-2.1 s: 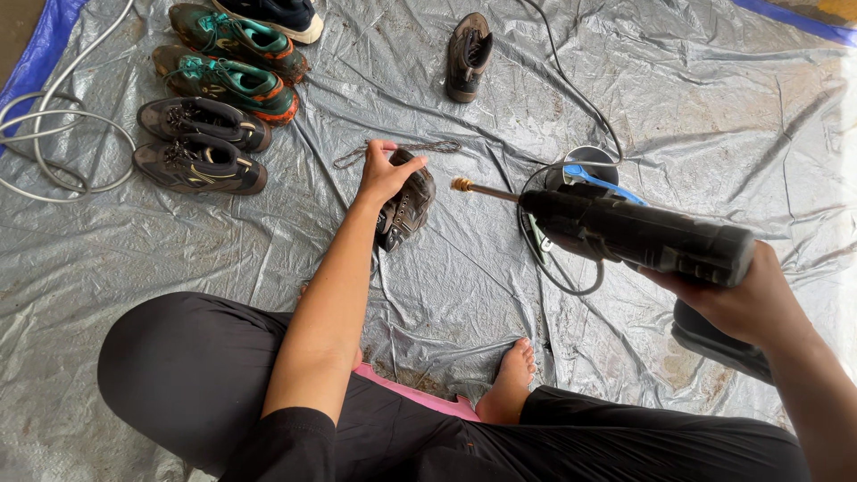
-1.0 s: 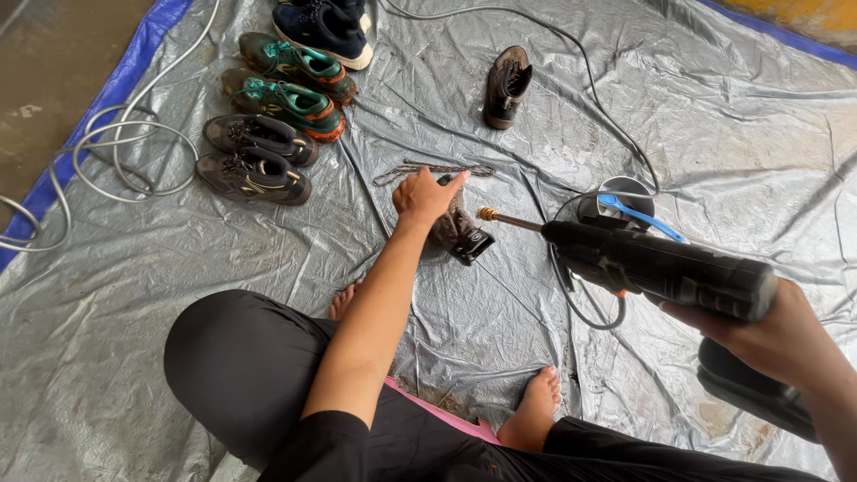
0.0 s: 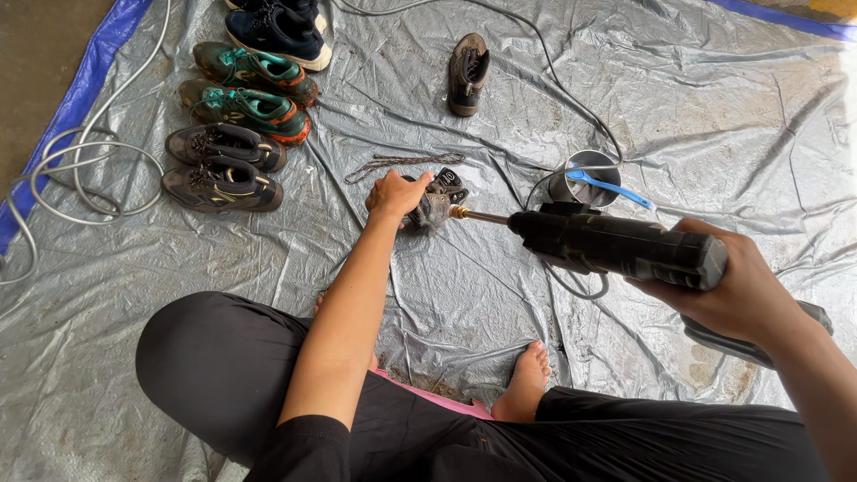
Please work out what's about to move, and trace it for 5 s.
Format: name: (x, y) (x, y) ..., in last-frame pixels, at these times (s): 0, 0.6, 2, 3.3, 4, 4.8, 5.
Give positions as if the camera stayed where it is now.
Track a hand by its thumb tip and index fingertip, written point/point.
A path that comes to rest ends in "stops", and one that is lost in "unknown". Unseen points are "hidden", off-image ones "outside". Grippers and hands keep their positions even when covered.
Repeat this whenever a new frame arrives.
brown hiking boot without laces: (433, 201) (431, 197) (422, 191) (411, 197) stops
black cordless pressure washer gun: (616, 244) (606, 245) (591, 243) (593, 245) (615, 242) (608, 243) (608, 238)
left hand: (430, 172)/(400, 182) (427, 167)/(407, 191) (406, 160)/(405, 168) (424, 177)/(399, 162) (426, 164)/(417, 162) (421, 168)/(405, 165) (420, 169)/(404, 164)
right hand: (639, 285)/(672, 273) (627, 281)/(658, 275) (613, 282)/(617, 262) (616, 280)/(625, 267) (642, 290)/(653, 267) (631, 286)/(634, 261) (630, 279)/(642, 264)

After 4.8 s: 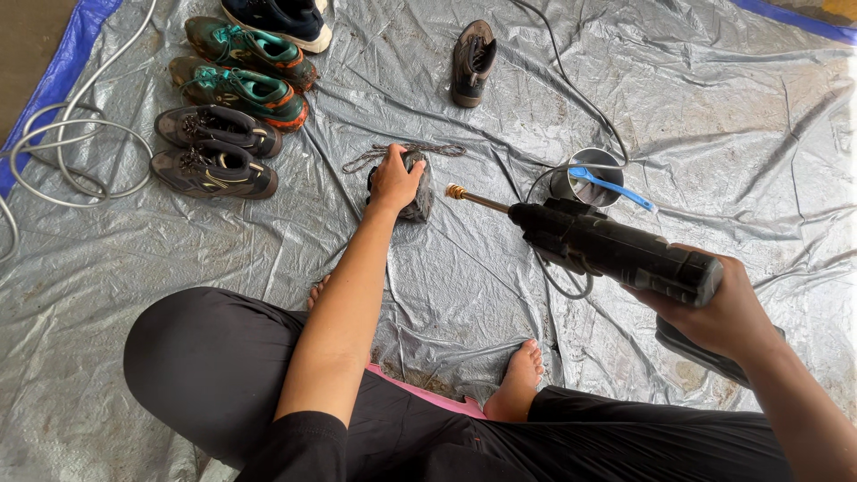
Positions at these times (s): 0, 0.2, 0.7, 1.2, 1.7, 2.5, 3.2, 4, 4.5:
brown hiking boot without laces: (414, 191) (414, 191) (413, 186) (424, 198) (443, 210) (445, 196) (433, 201) stops
black cordless pressure washer gun: (613, 249) (614, 244) (612, 230) (620, 242) (615, 256) (622, 269) (602, 262) (587, 255) (588, 254)
left hand: (422, 160)/(405, 156) (421, 162)/(405, 156) (420, 168)/(403, 152) (408, 193)/(381, 182) (421, 201)/(432, 228) (432, 201)/(449, 222) (407, 210)/(422, 226) (401, 211)/(423, 227) (399, 214)/(423, 228)
right hand: (635, 295)/(639, 269) (634, 287)/(647, 272) (631, 271)/(647, 266) (637, 279)/(654, 266) (639, 296)/(658, 288) (648, 310)/(663, 296) (625, 302)/(647, 295) (609, 290)/(626, 283) (606, 291)/(625, 279)

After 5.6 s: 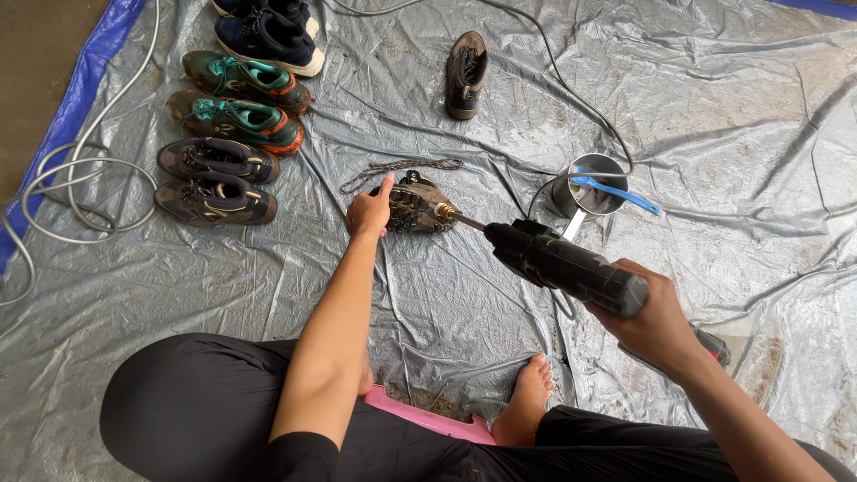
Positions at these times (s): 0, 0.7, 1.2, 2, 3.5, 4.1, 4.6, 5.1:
brown hiking boot without laces: (415, 205) (401, 222) (404, 222) (402, 225) (409, 222) (408, 224) stops
black cordless pressure washer gun: (564, 265) (563, 273) (558, 276) (564, 274) (565, 262) (564, 261) (566, 258) (561, 243)
left hand: (395, 175)/(383, 205) (396, 163)/(371, 187) (395, 167)/(376, 182) (401, 207)/(382, 190) (403, 197)/(379, 186) (404, 199)/(383, 189) (401, 199)/(386, 189) (387, 193)/(384, 193)
right hand: (588, 305)/(602, 296) (582, 312)/(600, 308) (583, 318)/(595, 305) (589, 318)/(595, 303) (583, 303)/(596, 294) (580, 303)/(598, 295) (575, 300)/(597, 289) (586, 278)/(593, 257)

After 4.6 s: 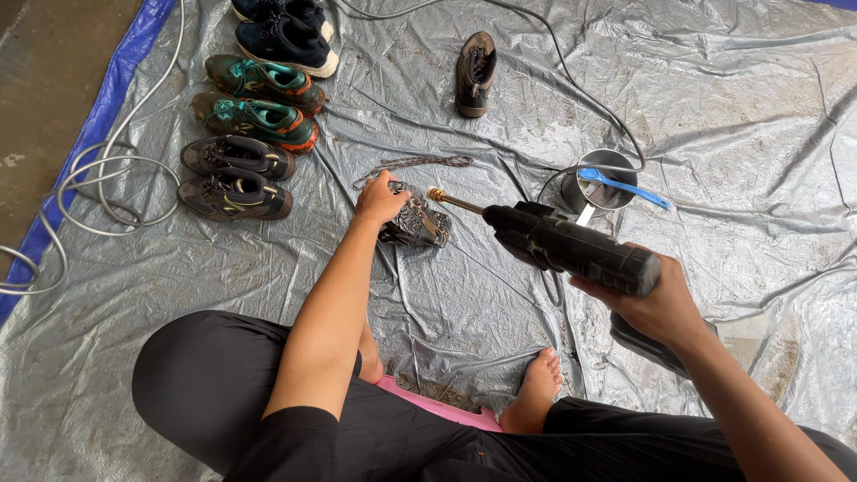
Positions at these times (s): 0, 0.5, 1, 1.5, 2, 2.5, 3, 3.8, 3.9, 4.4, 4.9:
brown hiking boot without laces: (415, 220) (412, 219) (413, 219) (416, 223) (417, 222) (419, 197) (436, 187) stops
black cordless pressure washer gun: (570, 246) (567, 233) (553, 220) (564, 216) (566, 212) (589, 189) (593, 205) (586, 207) (585, 207) (582, 206) (574, 205)
left hand: (411, 194)/(397, 185) (397, 189)/(395, 188) (401, 187)/(393, 187) (397, 194)/(389, 194) (394, 196)/(387, 198) (404, 185)/(389, 191) (435, 212)/(437, 224) (438, 203)/(438, 215) (431, 202)/(435, 217) stops
right hand: (580, 287)/(602, 277) (591, 267)/(598, 247) (571, 245)/(586, 222) (581, 241)/(601, 226) (583, 238)/(600, 220) (608, 222)/(627, 215) (611, 239)/(639, 226) (604, 242)/(632, 230) (602, 242)/(631, 235) (599, 241)/(625, 228) (590, 240)/(612, 221)

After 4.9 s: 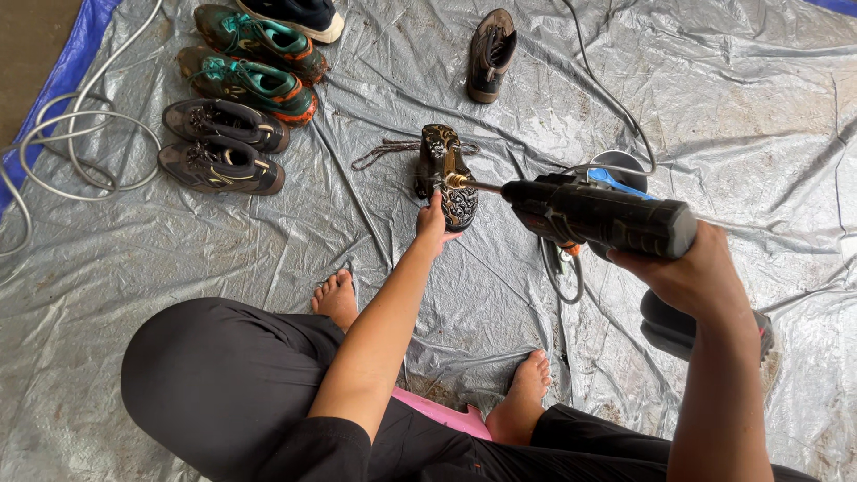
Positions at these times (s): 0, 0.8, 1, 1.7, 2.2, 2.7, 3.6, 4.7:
brown hiking boot without laces: (446, 177) (445, 179) (443, 177) (446, 182) (448, 187) (449, 190) (450, 184) (425, 210)
black cordless pressure washer gun: (600, 216) (605, 239) (610, 239) (617, 214) (596, 198) (595, 186) (599, 179) (737, 373)
left hand: (436, 190)/(442, 207) (428, 189)/(442, 207) (427, 190)/(444, 206) (427, 193)/(444, 212) (427, 203)/(440, 221) (426, 206)/(435, 225) (425, 195)/(439, 226) (406, 214)/(391, 237)
right hand: (615, 256)/(639, 237) (626, 276)/(650, 264) (638, 281)/(662, 266) (633, 253)/(663, 236) (605, 237)/(637, 225) (602, 226)/(635, 224) (608, 219)/(629, 193) (711, 371)/(704, 374)

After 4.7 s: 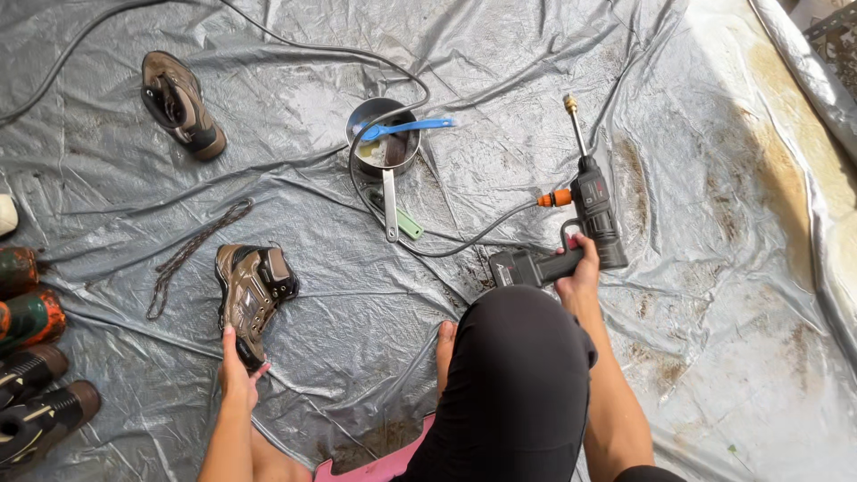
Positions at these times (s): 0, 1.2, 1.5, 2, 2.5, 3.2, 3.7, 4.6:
brown hiking boot without laces: (252, 297) (266, 257) (263, 253) (246, 250) (282, 266) (275, 268) (285, 300) (290, 297)
black cordless pressure washer gun: (595, 217) (518, 200) stops
green scrub brush: (400, 218) (400, 218) (400, 218) (395, 223) (385, 131) (343, 151) (295, 274) (289, 257)
left hand: (229, 324)/(246, 344) (300, 290)/(236, 277) (293, 285)/(234, 273) (268, 282)/(224, 278) (275, 302)/(279, 313) (278, 305)/(275, 314) (290, 336)/(287, 342) (294, 331)/(291, 341)
right hand: (576, 232)/(574, 238) (442, 137)/(449, 129) (405, 230)/(416, 227) (400, 215)/(393, 212) (382, 140)/(383, 128) (332, 165)/(331, 150) (287, 290)/(278, 276) (279, 271)/(269, 258)

